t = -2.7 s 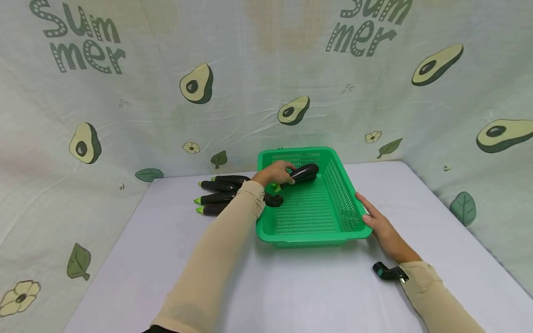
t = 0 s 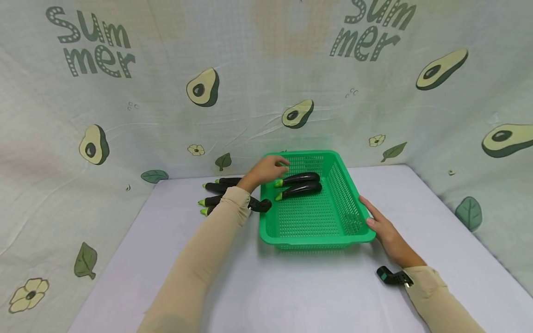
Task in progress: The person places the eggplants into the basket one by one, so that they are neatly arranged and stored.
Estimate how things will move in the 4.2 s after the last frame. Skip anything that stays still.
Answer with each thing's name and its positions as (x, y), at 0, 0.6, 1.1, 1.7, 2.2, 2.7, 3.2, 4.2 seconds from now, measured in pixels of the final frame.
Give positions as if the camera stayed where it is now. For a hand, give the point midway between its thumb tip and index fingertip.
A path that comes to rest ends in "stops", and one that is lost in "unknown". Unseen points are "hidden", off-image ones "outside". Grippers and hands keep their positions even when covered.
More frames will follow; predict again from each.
large dark purple eggplant: (211, 210) (211, 210) (211, 210) (211, 210) (211, 210) (211, 210) (211, 210) (227, 212)
left hand: (292, 167) (275, 164) (262, 168) (250, 176) (232, 183) (220, 190) (213, 198) (221, 209)

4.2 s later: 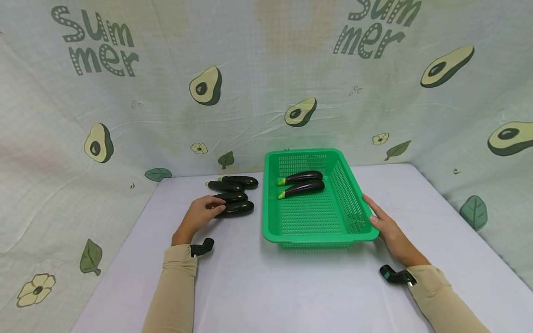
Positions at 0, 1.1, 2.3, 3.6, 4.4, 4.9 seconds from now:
large dark purple eggplant: (230, 210) (231, 209) (233, 211) (233, 205) (235, 199) (235, 197)

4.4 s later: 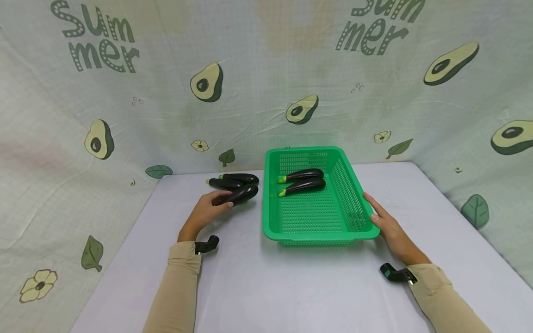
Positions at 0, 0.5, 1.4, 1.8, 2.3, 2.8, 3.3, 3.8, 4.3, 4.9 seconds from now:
large dark purple eggplant: (236, 197) (236, 194) (238, 193) (238, 192) (239, 189) (248, 185) (267, 177) (278, 174) (292, 170) (300, 170)
left hand: (232, 201) (231, 197) (229, 197) (231, 196) (233, 192) (243, 188) (263, 178) (274, 174) (287, 171) (299, 174)

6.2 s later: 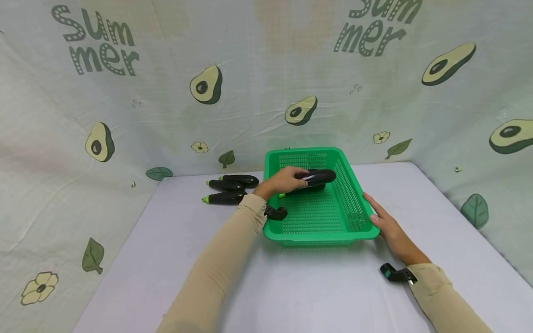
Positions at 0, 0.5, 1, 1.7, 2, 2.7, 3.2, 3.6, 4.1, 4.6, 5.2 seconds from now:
large dark purple eggplant: (311, 179) (310, 182) (308, 186) (305, 190) (305, 192) stops
left hand: (311, 178) (311, 182) (310, 186) (308, 191) (306, 192) (302, 192) (298, 192) (294, 192) (298, 189) (297, 174) (267, 171)

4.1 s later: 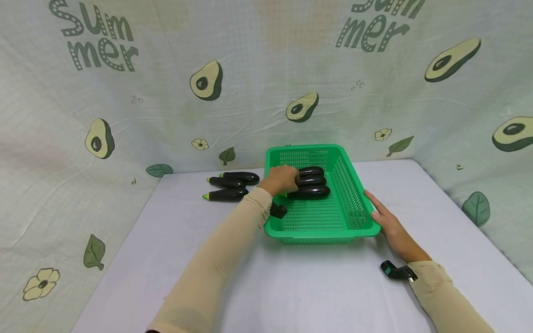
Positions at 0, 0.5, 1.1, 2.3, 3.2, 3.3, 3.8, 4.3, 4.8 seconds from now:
left hand: (299, 187) (298, 171) (268, 169) (227, 184) (224, 193) stops

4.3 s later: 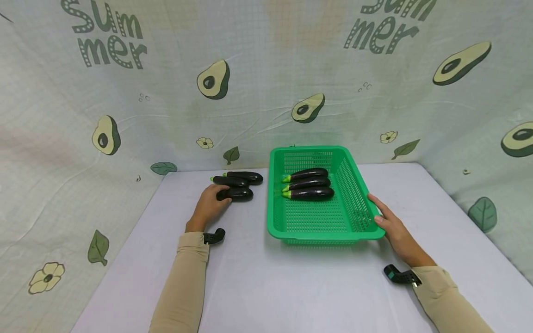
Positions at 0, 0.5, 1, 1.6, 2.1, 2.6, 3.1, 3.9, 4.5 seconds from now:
plump dark purple eggplant: (232, 194) (231, 194) (231, 192) (233, 191) (235, 188) (238, 184) (244, 178) (257, 176) (269, 180)
left hand: (229, 195) (229, 195) (228, 194) (231, 192) (233, 190) (235, 186) (239, 180) (253, 180) (265, 183)

